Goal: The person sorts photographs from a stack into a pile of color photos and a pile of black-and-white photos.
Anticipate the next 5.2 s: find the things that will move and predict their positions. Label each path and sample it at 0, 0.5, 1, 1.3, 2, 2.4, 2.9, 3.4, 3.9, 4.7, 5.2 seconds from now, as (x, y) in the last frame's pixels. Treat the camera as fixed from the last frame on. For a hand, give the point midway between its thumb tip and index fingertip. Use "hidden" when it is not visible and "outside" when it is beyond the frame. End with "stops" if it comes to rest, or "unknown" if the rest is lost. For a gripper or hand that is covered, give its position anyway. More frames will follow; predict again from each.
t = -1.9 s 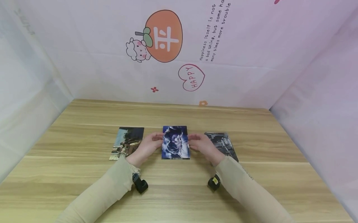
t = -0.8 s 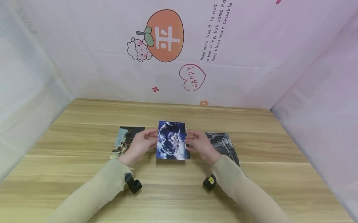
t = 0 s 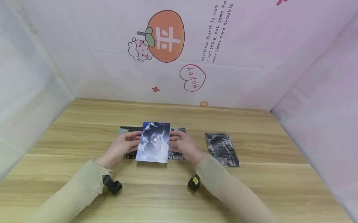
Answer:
blue and purple color photo: (154, 142) (141, 143) (135, 140) (132, 140) (129, 141) stops
left hand: (144, 136) (134, 137) (126, 135) (123, 136) (120, 139) (121, 140) (121, 140) (121, 139) (121, 137) (130, 136) (144, 141)
right hand: (172, 138) (159, 139) (152, 136) (149, 137) (146, 138) (146, 139) (146, 139) (146, 139) (146, 138) (151, 132) (165, 138)

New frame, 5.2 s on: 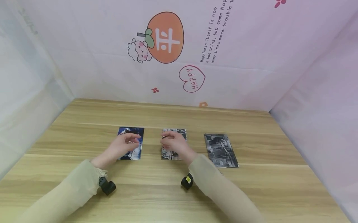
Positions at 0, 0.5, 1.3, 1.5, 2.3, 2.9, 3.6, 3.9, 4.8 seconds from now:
left hand: (143, 141) (156, 142) (167, 140) (168, 139) (169, 138) (169, 139) (168, 138) (167, 138) (171, 139)
right hand: (164, 138) (178, 140) (191, 137) (193, 137) (192, 136) (192, 135) (190, 135) (189, 134) (198, 136)

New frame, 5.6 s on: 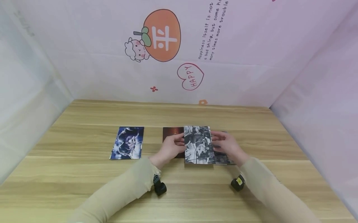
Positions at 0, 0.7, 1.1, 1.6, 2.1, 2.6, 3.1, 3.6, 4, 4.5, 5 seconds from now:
high-contrast black-and-white photo: (199, 145) (214, 147) (220, 147) stops
left hand: (189, 141) (204, 143) (210, 144) (212, 144) (212, 144) (211, 145) (212, 145) (213, 145) (215, 144) (209, 146) (193, 142)
right hand: (215, 137) (229, 140) (234, 141) (236, 143) (234, 143) (234, 143) (234, 143) (235, 142) (234, 139) (228, 141) (218, 139)

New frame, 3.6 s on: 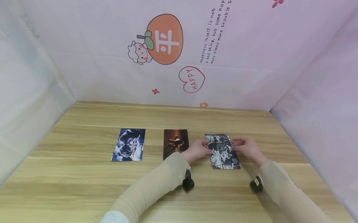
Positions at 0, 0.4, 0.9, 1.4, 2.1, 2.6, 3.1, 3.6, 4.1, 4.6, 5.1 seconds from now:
dark reddish-brown color photo: (177, 144) (177, 144) (177, 144) (177, 144) (177, 144) (177, 144) (177, 144) (176, 143) (177, 142) (175, 141) (171, 140)
left hand: (214, 147) (216, 146) (210, 148) (194, 144) (176, 140) (169, 138) (167, 137) (169, 137) (169, 138) (167, 138) (162, 137)
right hand: (235, 145) (234, 142) (228, 143) (219, 141) (205, 139) (198, 139) (194, 139) (191, 138) (192, 137) (191, 137) (187, 136)

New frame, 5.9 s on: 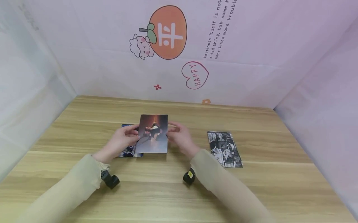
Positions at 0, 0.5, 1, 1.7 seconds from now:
dark reddish-brown color photo: (153, 134) (139, 138) (132, 139) (131, 140)
left hand: (143, 130) (130, 135) (124, 136) (122, 138)
right hand: (170, 128) (156, 132) (150, 133) (147, 134)

